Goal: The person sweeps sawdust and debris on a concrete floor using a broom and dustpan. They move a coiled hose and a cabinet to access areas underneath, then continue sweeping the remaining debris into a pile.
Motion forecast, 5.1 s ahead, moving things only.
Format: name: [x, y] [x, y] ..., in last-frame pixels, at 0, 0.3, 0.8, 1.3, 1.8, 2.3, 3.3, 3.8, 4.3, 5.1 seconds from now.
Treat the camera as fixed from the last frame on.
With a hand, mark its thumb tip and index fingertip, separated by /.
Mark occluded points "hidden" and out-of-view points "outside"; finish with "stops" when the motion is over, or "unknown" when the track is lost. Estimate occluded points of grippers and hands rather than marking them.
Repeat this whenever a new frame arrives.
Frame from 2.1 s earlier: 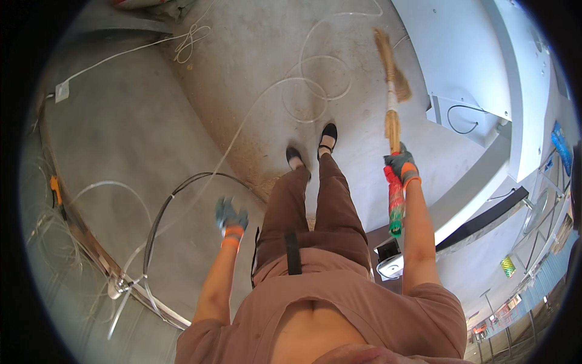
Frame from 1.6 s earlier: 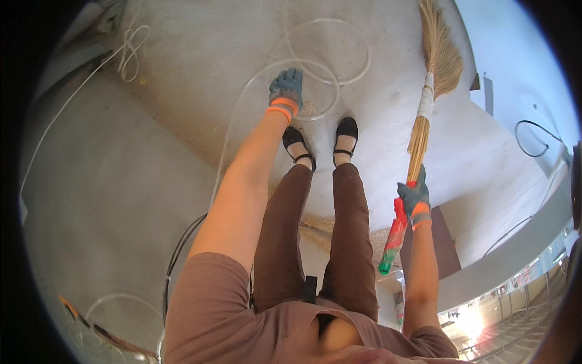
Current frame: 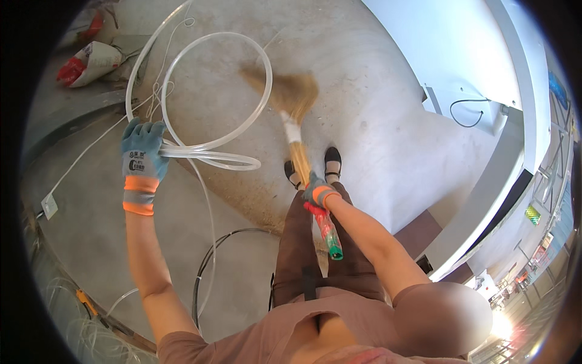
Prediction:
straw broom with red and green handle: [296, 144] [287, 172] [391, 115] [293, 176] [370, 96] [322, 37] [257, 17] outside [225, 22] [221, 55]
coiled clear plastic hose: [205, 118] [203, 130] [210, 131] [206, 137] [160, 132] [150, 94] [85, 93] [91, 59] [89, 68] [84, 77]
left hand: [161, 142]/[161, 126] [156, 146]/[156, 130] [158, 146]/[160, 129] [152, 156]/[153, 139] [119, 164]/[116, 145] [109, 161]/[110, 145] [50, 167]/[46, 162] [52, 127]/[48, 123] [60, 141]/[57, 138] [71, 141]/[66, 141]
right hand: [306, 192]/[311, 179] [316, 220]/[319, 198] [377, 153]/[385, 147] [303, 224]/[308, 213] [349, 121]/[352, 123] [305, 60]/[307, 63] [295, 51]/[296, 31] [297, 5]/[301, 5] [262, 29]/[261, 23] [253, 55]/[253, 54]

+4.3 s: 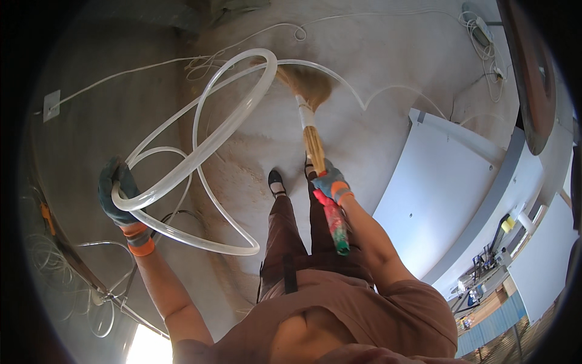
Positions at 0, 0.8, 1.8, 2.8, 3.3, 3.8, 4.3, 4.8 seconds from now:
straw broom with red and green handle: [309, 127] [282, 126] [238, 165] [222, 147] [206, 132] [215, 208] [230, 149] [228, 206]
coiled clear plastic hose: [195, 159] [202, 182] [188, 195] [196, 218] [179, 232] [189, 236] [202, 247] [208, 250]
left hand: [121, 168]/[116, 161] [132, 169]/[126, 166] [146, 181]/[139, 178] [188, 214]/[177, 203] [174, 219]/[161, 211] [183, 226]/[175, 221] [199, 236]/[188, 226] [202, 238]/[194, 230]
right hand: [315, 178]/[323, 159] [296, 159]/[297, 153] [262, 199]/[262, 188] [268, 207]/[275, 192] [262, 175]/[271, 161] [238, 225]/[239, 211] [268, 202]/[273, 185] [262, 231]/[262, 215]

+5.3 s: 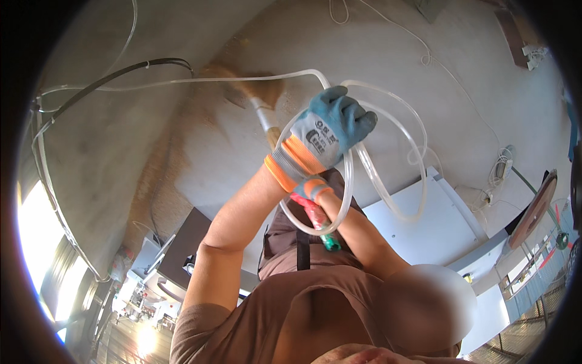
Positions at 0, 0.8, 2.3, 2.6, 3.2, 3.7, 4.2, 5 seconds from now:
straw broom with red and green handle: [268, 123] [335, 114] [255, 171] [222, 169] [284, 58] [208, 74] [227, 110] [195, 152]
coiled clear plastic hose: [356, 159] [370, 158] [378, 162] [373, 158] [389, 129] [378, 105] [339, 84] [339, 84]
left hand: [349, 133]/[371, 118] [370, 144]/[381, 141] [338, 180]/[348, 178] [331, 175]/[344, 171] [353, 71]/[369, 61] [368, 43]/[379, 34] [236, 110]/[234, 98] [195, 207]/[193, 202]
right hand: [292, 181]/[296, 162] [310, 160]/[316, 152] [250, 191]/[256, 190] [241, 193]/[247, 193] [277, 99]/[278, 106] [223, 113]/[233, 121] [239, 150]/[242, 149] [215, 183]/[211, 172]

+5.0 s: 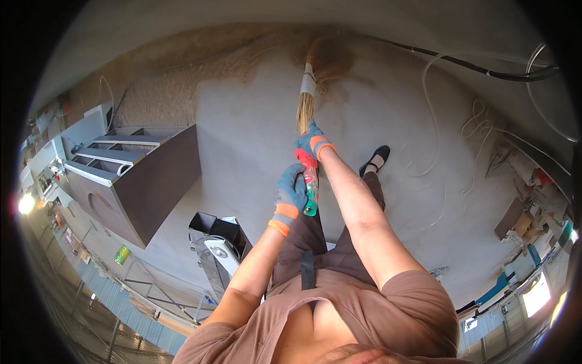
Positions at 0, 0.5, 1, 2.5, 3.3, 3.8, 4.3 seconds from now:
straw broom with red and green handle: [306, 98] [338, 108] [350, 112] [355, 105] [359, 120] [356, 114] [338, 123]
thin white and grey edging strips: [349, 50] [349, 50] [349, 50] [230, 39] [237, 164] [199, 327] [133, 264]
left hand: [303, 176]/[301, 167] [284, 113]/[282, 107] [287, 65]/[286, 57] [235, 41]/[235, 37] [249, 181]/[252, 176] [198, 272]/[200, 270] [138, 234]/[140, 230]
right hand: [300, 150]/[298, 133] [352, 156]/[357, 138] [386, 165]/[383, 151] [389, 165]/[384, 149] [390, 136]/[391, 134] [373, 122]/[377, 124] [370, 139]/[372, 137]

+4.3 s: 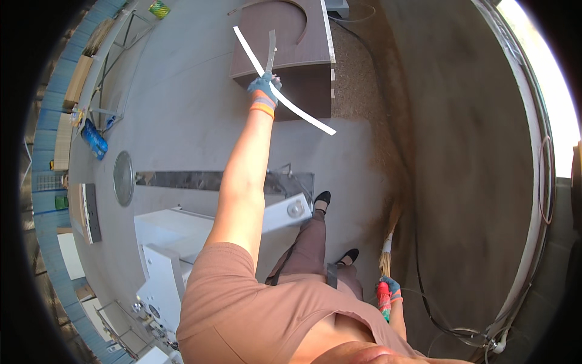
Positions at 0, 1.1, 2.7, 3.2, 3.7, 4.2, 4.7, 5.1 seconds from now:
straw broom with red and green handle: [386, 254] [393, 242] [385, 303] [381, 291] [396, 255] [392, 268] [384, 312] [395, 300]
coiled clear plastic hose: [353, 303] [353, 303] [353, 303] [370, 309] [377, 296] [366, 307] [370, 323] [372, 319]
thin white and grey edging strips: [274, 84] [268, 13] hidden hidden [354, 61] stops
black cable bundle with zip ties: [423, 296] [423, 296] [424, 294] [423, 297] [418, 291] [410, 303] [405, 315] [411, 311]
left hand: [268, 71]/[271, 74] [253, 40]/[252, 31] [425, 281]/[420, 282] [430, 280]/[429, 281] [422, 281]/[422, 284] [416, 293]/[416, 296] [411, 302]/[410, 305] [416, 299]/[416, 303]
right hand: [383, 276]/[383, 277] [381, 271]/[382, 270] [371, 300]/[369, 301] [363, 296]/[367, 300] [370, 268]/[374, 266] [361, 290]/[367, 288] [361, 318]/[369, 322] [373, 302]/[377, 302]

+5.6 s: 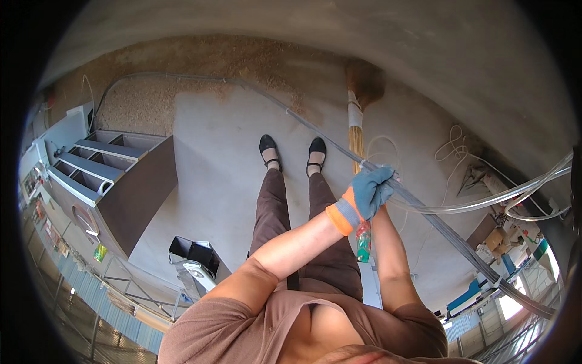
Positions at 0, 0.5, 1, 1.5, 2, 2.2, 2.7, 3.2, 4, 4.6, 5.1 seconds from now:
straw broom with red and green handle: [356, 132] [395, 151] [389, 135] [378, 132] [302, 110] [271, 101] [365, 145] [384, 148] [268, 116] [338, 148] [263, 128]
coiled clear plastic hose: [389, 187] [405, 184] [410, 169] [419, 182] [417, 200] [410, 183] [417, 202] [426, 208] [430, 209] [445, 235] [444, 227]
black cable bundle with zip ties: [396, 187] [404, 181] [414, 169] [411, 177] [390, 189] [382, 173] [410, 204] [413, 200] [378, 185] [400, 220] [380, 198]
left hand: [387, 170]/[393, 173] [392, 160]/[397, 164] [399, 155]/[404, 155] [403, 164]/[408, 167] [385, 178]/[393, 177] [373, 164]/[382, 163] [404, 201]/[408, 189] [406, 188]/[411, 189] [395, 181]/[401, 183] [420, 223]/[422, 224] [404, 200]/[411, 204]
right hand: [356, 186]/[368, 169] [403, 211]/[412, 195] [423, 186]/[429, 179] [405, 169]/[410, 160] [372, 187]/[378, 174] [357, 183]/[363, 170] [418, 199]/[424, 186] [416, 186]/[415, 171] [307, 144]/[307, 134] [377, 188]/[375, 175] [289, 158]/[285, 143]

